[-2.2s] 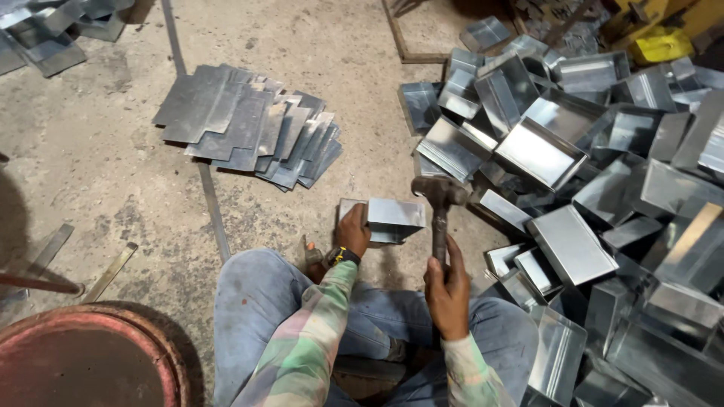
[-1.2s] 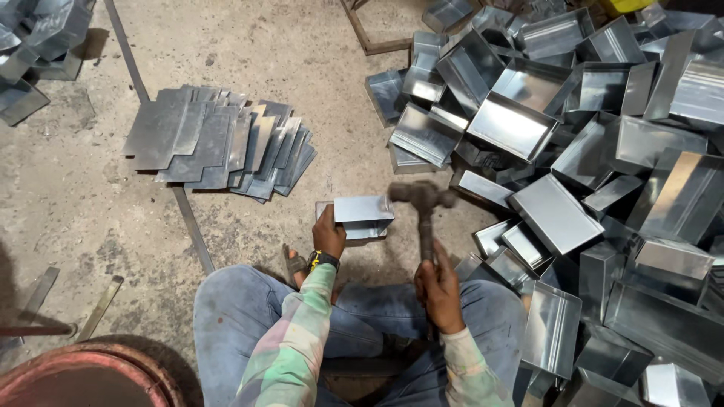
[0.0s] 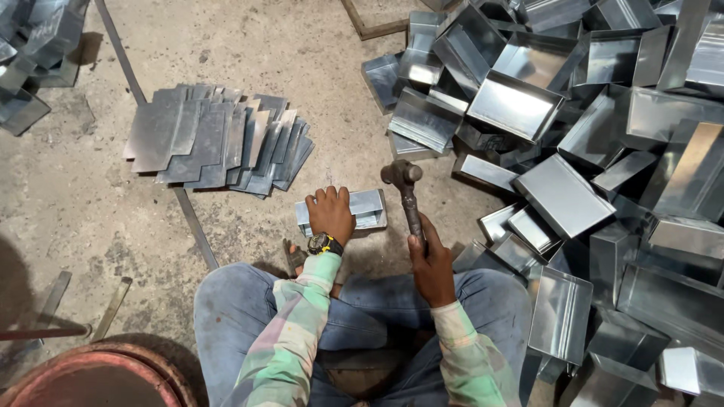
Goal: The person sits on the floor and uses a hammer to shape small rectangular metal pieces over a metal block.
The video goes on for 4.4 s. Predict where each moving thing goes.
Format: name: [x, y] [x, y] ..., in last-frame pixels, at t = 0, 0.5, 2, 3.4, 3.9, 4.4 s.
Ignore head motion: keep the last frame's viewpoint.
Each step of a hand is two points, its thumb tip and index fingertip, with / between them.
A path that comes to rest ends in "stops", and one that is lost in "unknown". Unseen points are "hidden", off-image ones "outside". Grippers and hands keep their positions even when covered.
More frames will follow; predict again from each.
ball-peen hammer: [408, 200] [435, 194] [448, 182] [374, 215] [371, 213] [386, 210]
small sheet-metal tray: [340, 211] [375, 215] [361, 203] stops
left hand: [343, 206]/[342, 198] [351, 203]/[347, 210] [335, 217]/[327, 195] [339, 217]/[328, 199] stops
right hand: [412, 241]/[418, 216] [435, 243]/[442, 217] [437, 231]/[456, 200] [386, 258]/[388, 227] [385, 255]/[388, 224] [395, 266]/[402, 227]

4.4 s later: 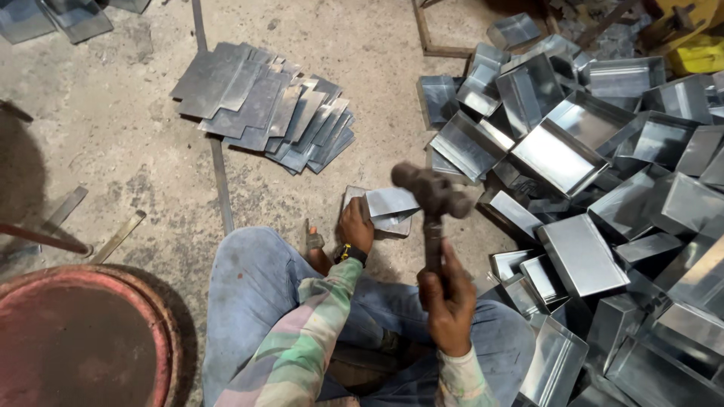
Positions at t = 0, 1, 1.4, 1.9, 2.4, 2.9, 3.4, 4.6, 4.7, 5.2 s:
ball-peen hammer: [433, 220] [416, 233] [446, 236] [482, 242] [480, 234] [473, 229] [477, 232] [440, 222] [430, 225] [447, 249]
small sheet-metal tray: [391, 208] [388, 210] [383, 213] [373, 214] [381, 210] [382, 208] [395, 208] [367, 214] stops
left hand: [364, 216]/[360, 201] [363, 218]/[356, 195] [356, 216]/[357, 194] [349, 215]/[351, 190] [370, 212]/[379, 191] [341, 210]/[326, 189] [390, 201]/[397, 186] [374, 214]/[378, 202] [370, 215]/[376, 200] [352, 189]/[345, 196]
right hand: [430, 276]/[445, 241] [416, 276]/[427, 246] [439, 282]/[452, 251] [469, 288]/[490, 258] [466, 276]/[485, 252] [460, 271]/[477, 246] [463, 266]/[481, 242] [432, 255]/[447, 231] [430, 266]/[441, 242] [443, 269]/[453, 256]

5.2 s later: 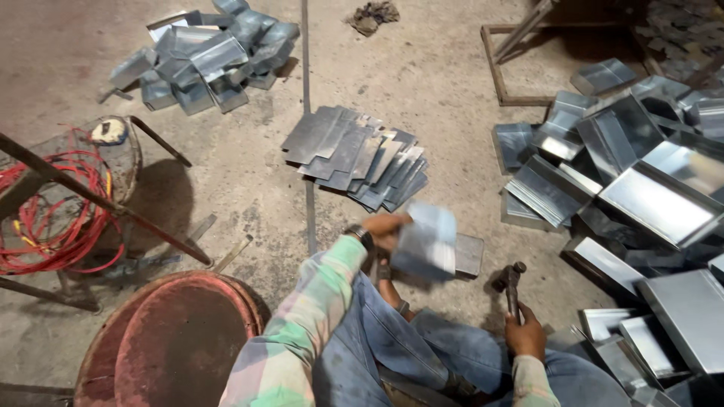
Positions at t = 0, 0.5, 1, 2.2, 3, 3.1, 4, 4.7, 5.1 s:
ball-peen hammer: [511, 291] [507, 297] [468, 298] [468, 316] hidden hidden [468, 307] [472, 308] [495, 301]
small sheet-metal tray: [661, 205] [661, 205] [661, 205] [661, 205] [616, 211] [596, 222] [486, 229] [439, 252] [438, 252]
left hand: [411, 219]/[406, 227] [324, 163]/[321, 171] [460, 228]/[451, 220] [579, 222]/[594, 212] [565, 223]/[567, 217] [555, 227]/[557, 224] [438, 260]/[439, 255] [404, 224]/[411, 237] [399, 225]/[409, 241]
right hand: [507, 311]/[519, 299] [505, 321]/[515, 303] [468, 323]/[469, 315] [460, 331]/[465, 317] [462, 326]/[467, 311] [463, 327]/[468, 311] [468, 331]/[469, 316] [476, 334]/[479, 324] [488, 320]/[494, 323]

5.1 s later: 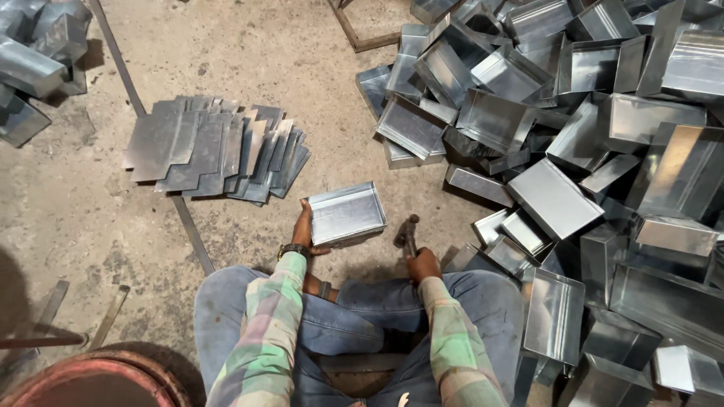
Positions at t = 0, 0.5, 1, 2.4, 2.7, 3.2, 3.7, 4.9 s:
ball-peen hammer: [409, 237] [447, 204] [407, 193] [413, 204] [416, 200] [396, 207] [407, 209] [442, 173]
small sheet-metal tray: [346, 214] [353, 208] [351, 206] [362, 211] [356, 203] [345, 192] [353, 196] [350, 197]
left hand: [301, 200]/[317, 211] [362, 210]/[335, 183] [354, 225]/[336, 180] [360, 222]/[353, 207] [363, 208]/[348, 179] [357, 194]/[336, 164] [365, 198]/[346, 166] [347, 191]/[351, 183]
right hand: [408, 256]/[414, 256] [430, 231]/[431, 213] [403, 222]/[414, 207] [412, 236]/[421, 227] [416, 232]/[421, 220] [399, 237]/[409, 222] [408, 239]/[416, 225] [436, 215]/[440, 203]

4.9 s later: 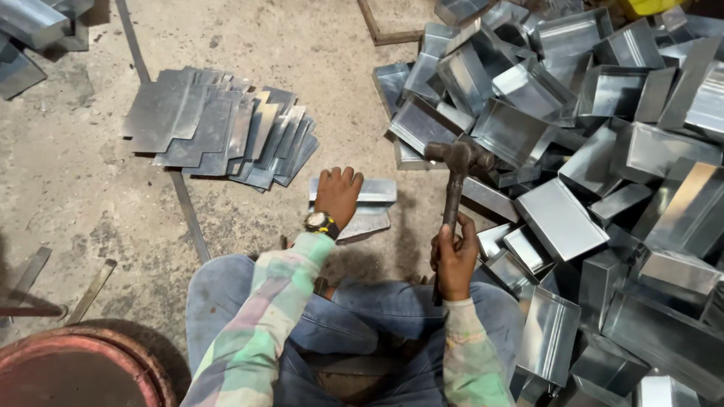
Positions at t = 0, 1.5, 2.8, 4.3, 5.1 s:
ball-peen hammer: [455, 187] [435, 224] [355, 210] [426, 208] [448, 205]
small sheet-metal tray: [353, 197] [343, 207] [380, 203] [359, 206] [350, 208]
left hand: [351, 191]/[355, 182] [338, 207]/[339, 182] [344, 219]/[327, 194] [345, 195]/[347, 186] [347, 207]/[349, 197]
right hand: [444, 229]/[449, 217] [432, 263]/[434, 237] [372, 240]/[378, 224] [429, 254]/[440, 224] [441, 247]/[456, 223]

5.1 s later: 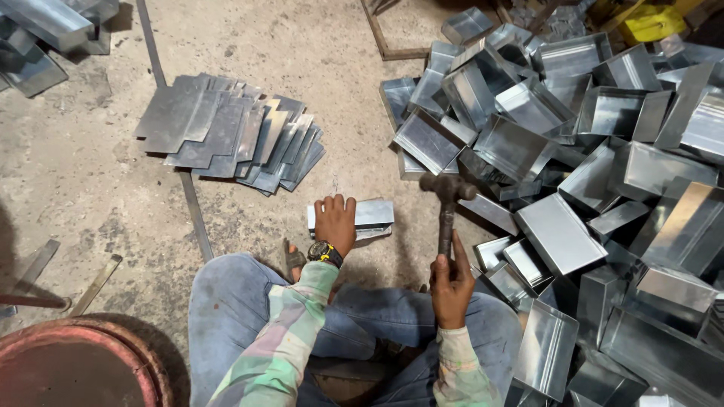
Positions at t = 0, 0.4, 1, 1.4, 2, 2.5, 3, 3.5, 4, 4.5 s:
ball-peen hammer: [447, 215] [407, 217] [428, 216] [415, 199] [369, 219] [445, 209] [406, 223] [408, 228] [434, 242] [413, 253]
small sheet-metal tray: [352, 216] [350, 214] [353, 216] [381, 212] [379, 211] [348, 217] [345, 219] [349, 222] [360, 238] outside
left hand: [348, 215]/[351, 205] [351, 218]/[349, 202] [352, 218]/[347, 202] [353, 228]/[345, 214] [352, 232]/[343, 214] [351, 220]/[353, 206] [352, 222]/[351, 203] [353, 223]/[355, 206] [355, 233]/[340, 233] [55, 8]/[82, 36]
right hand: [438, 256]/[454, 232] [410, 251]/[420, 226] [428, 260]/[438, 234] [415, 256]/[431, 220] [384, 261]/[391, 233] [438, 254]/[454, 230] [412, 261]/[420, 235] [414, 262]/[421, 240] [430, 260]/[440, 249] [409, 270]/[421, 257]

